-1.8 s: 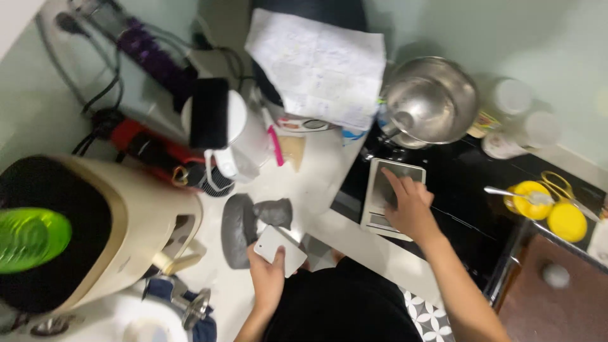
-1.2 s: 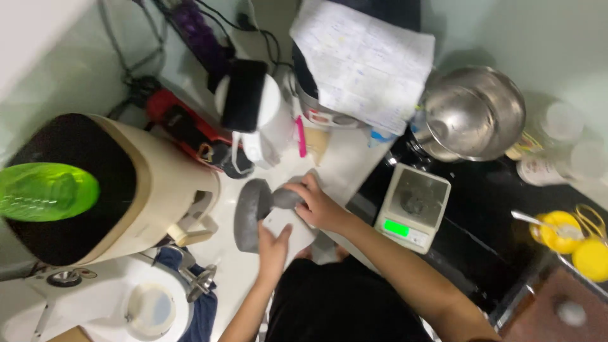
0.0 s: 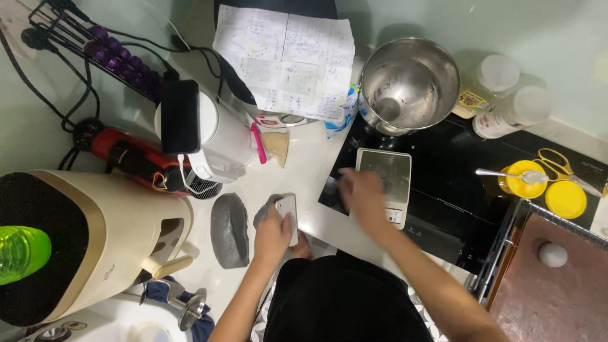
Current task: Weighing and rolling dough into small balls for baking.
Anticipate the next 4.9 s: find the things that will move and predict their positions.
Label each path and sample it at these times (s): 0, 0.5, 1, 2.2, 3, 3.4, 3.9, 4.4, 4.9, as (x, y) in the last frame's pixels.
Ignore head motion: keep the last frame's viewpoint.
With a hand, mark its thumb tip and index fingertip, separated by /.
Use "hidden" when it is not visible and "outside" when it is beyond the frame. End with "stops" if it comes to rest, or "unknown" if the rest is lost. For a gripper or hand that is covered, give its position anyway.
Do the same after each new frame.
white plastic dough scraper: (287, 215) (287, 204) (272, 223) (282, 216) (266, 224) (271, 224) (284, 210) (286, 211) (263, 214)
left hand: (289, 214)/(276, 205) (292, 211)/(279, 207) (273, 220)/(265, 219) (283, 219)/(270, 209) (265, 220)/(259, 217) (272, 221)/(262, 216) (284, 207)/(273, 203) (286, 210)/(273, 207) (264, 213)/(248, 214)
right hand: (342, 187)/(342, 172) (296, 212)/(286, 193) (296, 206)/(294, 200) (332, 197)/(332, 176) (292, 208)/(289, 203) (292, 207)/(292, 203) (326, 193)/(324, 187) (300, 204)/(294, 192) (293, 208)/(292, 204)

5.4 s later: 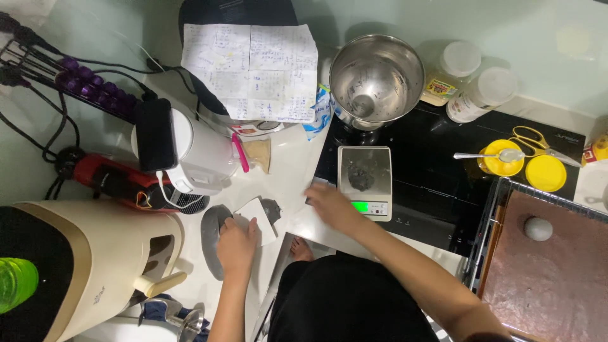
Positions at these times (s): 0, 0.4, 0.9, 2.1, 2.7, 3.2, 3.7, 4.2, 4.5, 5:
white plastic dough scraper: (257, 220) (245, 222) (257, 228) stops
gray dough ball portion: (360, 177) (360, 177) (365, 181) (392, 280) (434, 310) (470, 330) outside (452, 317) (467, 324) (478, 340)
left hand: (255, 220)/(235, 225) (282, 210)/(280, 201) (364, 176)/(360, 174) (438, 301)/(438, 290) (488, 338)/(498, 326) outside outside outside outside outside
right hand: (312, 202)/(304, 195) (293, 206)/(289, 201) (389, 189)/(390, 181) (467, 248)/(387, 211) (568, 310)/(447, 245) outside/(507, 266) outside/(484, 265) (576, 315)/(449, 270) outside/(490, 277) outside/(529, 277)

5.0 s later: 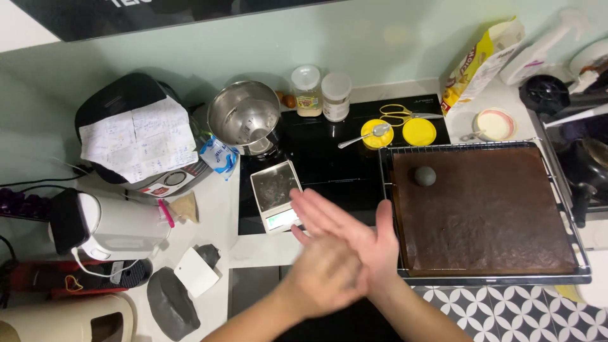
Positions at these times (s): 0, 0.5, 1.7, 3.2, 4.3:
gray dough ball portion: (348, 272) (339, 272) (341, 266) (333, 264) (326, 257)
left hand: (362, 270)/(355, 255) (361, 275)/(355, 266) (362, 270)/(357, 259) (357, 264)/(348, 259) (350, 254)/(346, 249)
right hand: (393, 195)/(304, 192) (358, 201)/(273, 205) (360, 196)/(276, 203) (360, 203)/(280, 206) (381, 199)/(288, 205)

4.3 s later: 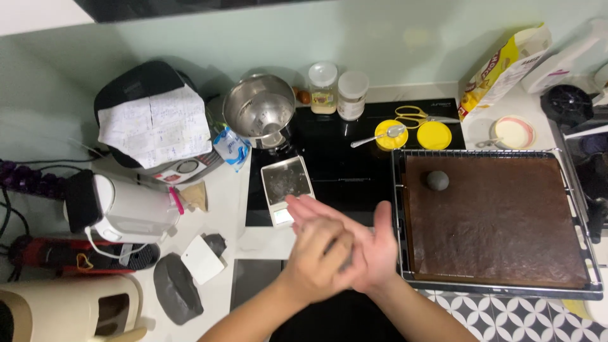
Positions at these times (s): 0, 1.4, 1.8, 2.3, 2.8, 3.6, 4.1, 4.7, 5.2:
gray dough ball portion: (338, 253) (367, 269) (354, 262) (358, 267) (341, 248) (351, 260) (360, 264) (373, 267) (358, 254)
left hand: (362, 251)/(358, 246) (384, 280)/(384, 262) (370, 271)/(369, 254) (381, 284)/(376, 273) (371, 273)/(367, 260) (366, 265)/(361, 249) (383, 268)/(379, 258) (395, 268)/(391, 257) (385, 266)/(382, 250)
right hand: (398, 199)/(303, 198) (403, 197)/(309, 196) (401, 197)/(311, 197) (394, 200)/(299, 202) (390, 202)/(301, 203) (393, 190)/(302, 191) (391, 201)/(301, 199) (410, 206)/(318, 199) (413, 206)/(321, 203)

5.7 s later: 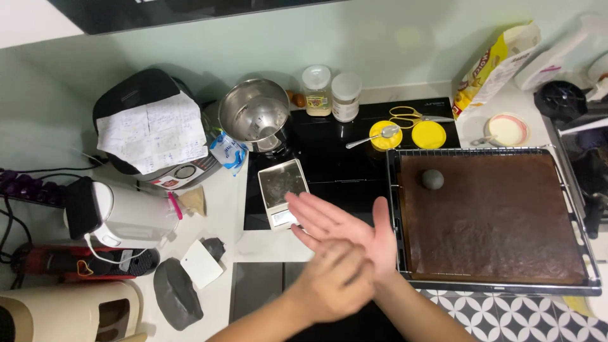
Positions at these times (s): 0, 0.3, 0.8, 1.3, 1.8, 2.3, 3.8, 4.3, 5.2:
gray dough ball portion: (351, 272) (344, 269) (345, 261) (342, 248) (387, 273) (440, 242) (478, 265) (484, 265) (488, 267)
left hand: (366, 272)/(362, 261) (363, 272)/(355, 261) (372, 272)/(366, 262) (372, 269)/(369, 259) (398, 283)/(397, 265) (442, 271)/(440, 217) (490, 276)/(493, 260) (498, 277)/(499, 260) (500, 282)/(502, 265)
right hand: (388, 194)/(298, 201) (382, 192)/(294, 199) (369, 194)/(287, 199) (386, 199)/(304, 199) (434, 203)/(343, 196) (485, 202)/(406, 188) (535, 211)/(442, 194) (528, 205)/(427, 188) (540, 207)/(438, 186)

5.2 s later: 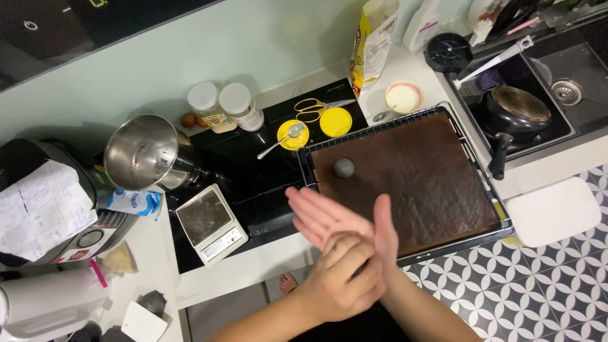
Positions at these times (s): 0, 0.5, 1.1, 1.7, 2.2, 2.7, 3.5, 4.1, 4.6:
gray dough ball portion: (357, 268) (343, 249) (341, 251) (344, 248) (362, 240) (363, 224) (364, 224) (366, 219) (357, 226)
left hand: (376, 275)/(370, 261) (368, 256)/(363, 244) (364, 256)/(360, 241) (363, 248)/(357, 237) (374, 265)/(366, 218) (371, 237)/(369, 219) (369, 241)/(380, 210) (370, 233)/(364, 214) (311, 239)/(298, 220)
right hand: (388, 195)/(301, 196) (378, 193)/(297, 197) (369, 195)/(291, 201) (370, 194)/(293, 203) (392, 193)/(326, 195) (391, 221)/(394, 199) (383, 245)/(380, 215) (382, 245)/(379, 215) (372, 213)/(363, 202)

